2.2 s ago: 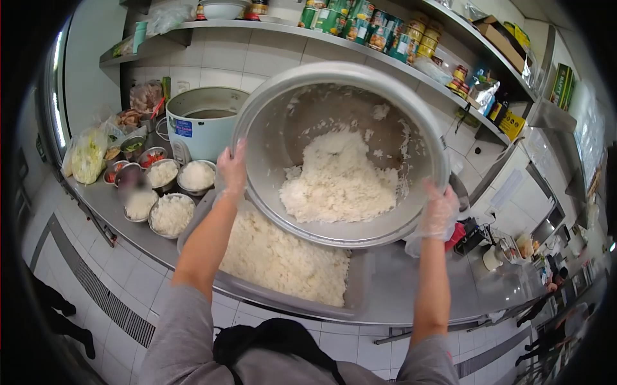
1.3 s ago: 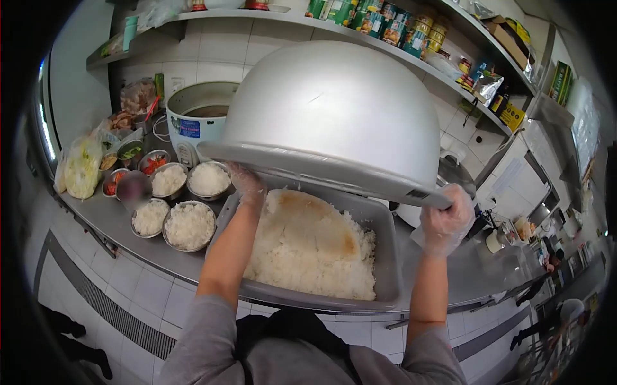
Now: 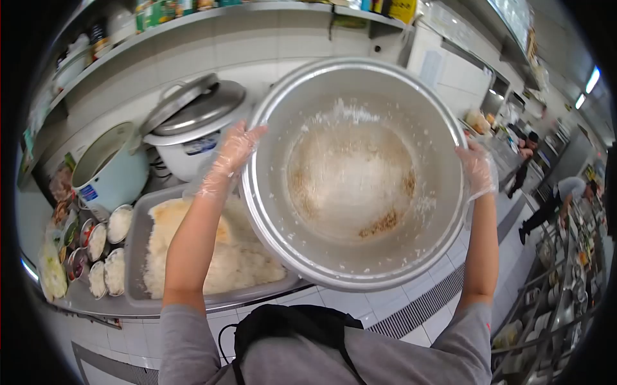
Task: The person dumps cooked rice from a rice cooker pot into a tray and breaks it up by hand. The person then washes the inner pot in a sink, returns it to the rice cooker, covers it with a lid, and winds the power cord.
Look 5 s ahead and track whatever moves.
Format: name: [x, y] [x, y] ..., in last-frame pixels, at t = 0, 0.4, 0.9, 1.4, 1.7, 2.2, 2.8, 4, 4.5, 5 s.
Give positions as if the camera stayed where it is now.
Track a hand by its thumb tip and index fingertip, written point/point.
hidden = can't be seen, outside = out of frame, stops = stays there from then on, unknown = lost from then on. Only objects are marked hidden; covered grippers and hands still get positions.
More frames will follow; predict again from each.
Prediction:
large metal rice cooker inner pot: [355, 173] [389, 218] [384, 213] [372, 213] [370, 212] [358, 213] [354, 218] [246, 193] [83, 138] [86, 146]
left hand: [261, 122]/[247, 120] [327, 182]/[311, 180] [318, 191]/[304, 184] [319, 187]/[305, 185] [318, 185]/[302, 177] [310, 181]/[295, 174] [245, 145]/[243, 149] [162, 155]/[171, 164] [39, 154]/[42, 153] [57, 165]/[60, 167]
right hand: [459, 146]/[459, 143] [443, 187]/[448, 188] [386, 193]/[387, 193] [353, 272]/[348, 269] [396, 229]/[395, 228] [375, 280]/[381, 279] [280, 179]/[274, 190] [442, 196]/[454, 155] [126, 86]/[132, 85] [107, 114]/[113, 114]

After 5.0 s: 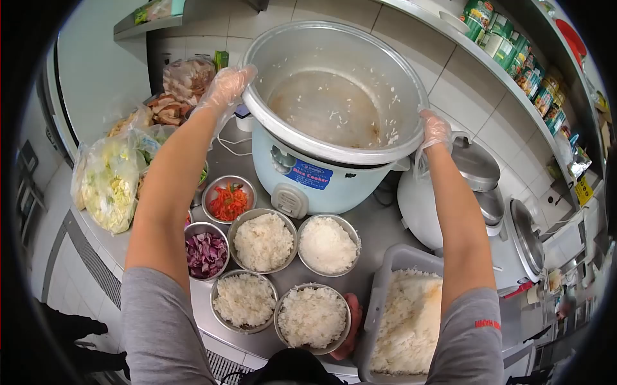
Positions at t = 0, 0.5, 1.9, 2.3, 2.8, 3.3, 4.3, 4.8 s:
large metal rice cooker inner pot: [334, 94] [329, 127] [340, 132] stops
batch of cooked white rice: [410, 318] [410, 318] [411, 327] [414, 323] [414, 323] [421, 327] [427, 333] [420, 324]
left hand: [251, 68]/[251, 74] [258, 106]/[258, 105] [431, 297]/[429, 276] [446, 310]/[441, 286] [431, 313]/[423, 296] [433, 325]/[421, 301] [472, 315]/[460, 306] [429, 356]/[424, 325]
right hand: [424, 108]/[421, 110] [404, 137]/[411, 145] [446, 319]/[457, 285] [448, 301]/[449, 279] [451, 315]/[448, 311] [454, 346]/[451, 331] [457, 335]/[456, 317] [447, 356]/[453, 326]

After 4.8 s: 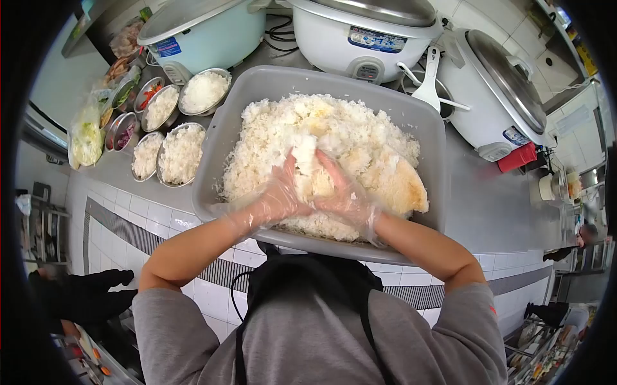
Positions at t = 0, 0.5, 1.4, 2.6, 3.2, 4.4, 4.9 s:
batch of cooked white rice: [321, 166] [325, 174] [335, 165] [340, 166] [342, 167] [333, 166] [342, 166]
left hand: [311, 207]/[290, 152] [340, 133]/[332, 110] [359, 191]/[338, 147] [330, 135]/[316, 109] [384, 165]/[371, 110] [316, 240]/[309, 167] [368, 178]/[374, 131]
right hand: [312, 200]/[318, 148] [353, 118]/[347, 114] [372, 204]/[381, 153] [394, 155]/[398, 133] [377, 137]/[377, 126] [379, 227]/[397, 191] [376, 181]/[383, 152]

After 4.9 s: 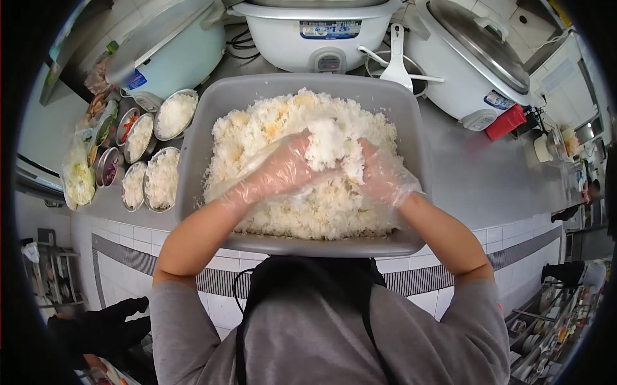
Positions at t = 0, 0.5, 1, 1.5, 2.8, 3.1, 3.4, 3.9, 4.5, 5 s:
batch of cooked white rice: [307, 166] [304, 166] [297, 164] [301, 166] [296, 171] [300, 169] [295, 165] [292, 164] [299, 172] [300, 164]
left hand: [333, 174]/[332, 124] [267, 173]/[263, 136] [306, 158]/[292, 136] [311, 133]/[296, 129] [302, 98]/[283, 85] [248, 171]/[236, 144] [286, 186]/[269, 133] [292, 97]/[270, 90] [269, 174]/[260, 125] [320, 211]/[302, 154]
right hand: [346, 174]/[350, 143] [371, 162]/[374, 140] [298, 170]/[308, 116] [337, 129]/[336, 110] [313, 131]/[324, 112] [351, 165]/[368, 140] [303, 202]/[324, 142] [304, 115]/[301, 96] [356, 186]/[360, 140] [316, 210]/[335, 182]

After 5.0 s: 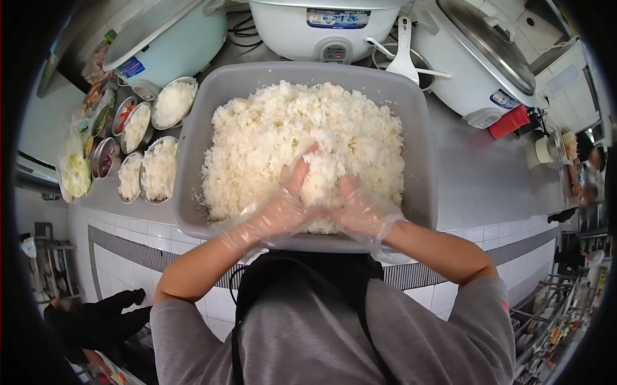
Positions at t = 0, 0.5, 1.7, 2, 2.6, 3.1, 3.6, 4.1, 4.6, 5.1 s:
batch of cooked white rice: [305, 156] [316, 160] [297, 170] [288, 171] [276, 166] [254, 166] [291, 167] [288, 160] [291, 164] [291, 169]
left hand: [325, 206]/[308, 145] [308, 142]/[299, 119] [310, 95]/[296, 84] [291, 130]/[293, 97] [241, 112]/[227, 95] [246, 114]/[234, 76] [297, 88]/[274, 78] [302, 169]/[279, 112] [308, 96]/[308, 78] [262, 168]/[254, 132]
right hand: [321, 204]/[340, 175] [356, 139]/[380, 130] [331, 122]/[331, 93] [346, 143]/[343, 110] [262, 86]/[265, 87] [230, 102]/[233, 80] [320, 104]/[328, 92] [299, 171]/[320, 116] [331, 94]/[321, 83] [337, 154]/[348, 101]

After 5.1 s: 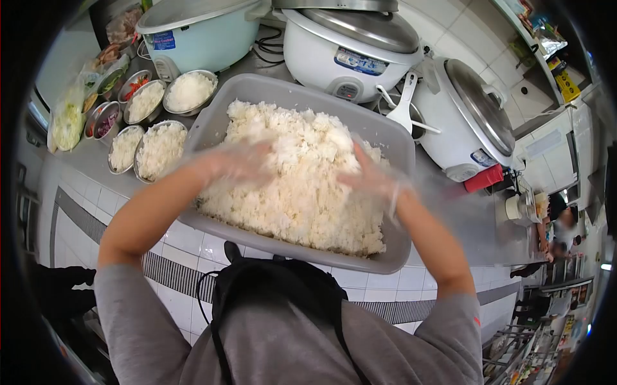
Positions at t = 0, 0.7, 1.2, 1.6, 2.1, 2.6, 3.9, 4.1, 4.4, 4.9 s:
batch of cooked white rice: [297, 181] [305, 179] [293, 177] [297, 173] [299, 180] [300, 191] [290, 178] [293, 179] [284, 180] [285, 181]
left hand: [273, 174]/[269, 141] [330, 152]/[327, 126] [257, 121]/[260, 112] [269, 110]/[259, 104] [314, 155]/[317, 125] [304, 131]/[305, 115] [261, 124]/[258, 116] [295, 118]/[295, 106] [274, 130]/[272, 113] [239, 178]/[239, 155]
right hand: [340, 177]/[357, 135] [353, 178]/[354, 163] [358, 120]/[365, 119] [272, 181]/[269, 150] [328, 150]/[336, 128] [341, 134]/[347, 108] [321, 121]/[335, 112] [287, 148]/[296, 113] [291, 127]/[286, 114] [292, 160]/[291, 127]

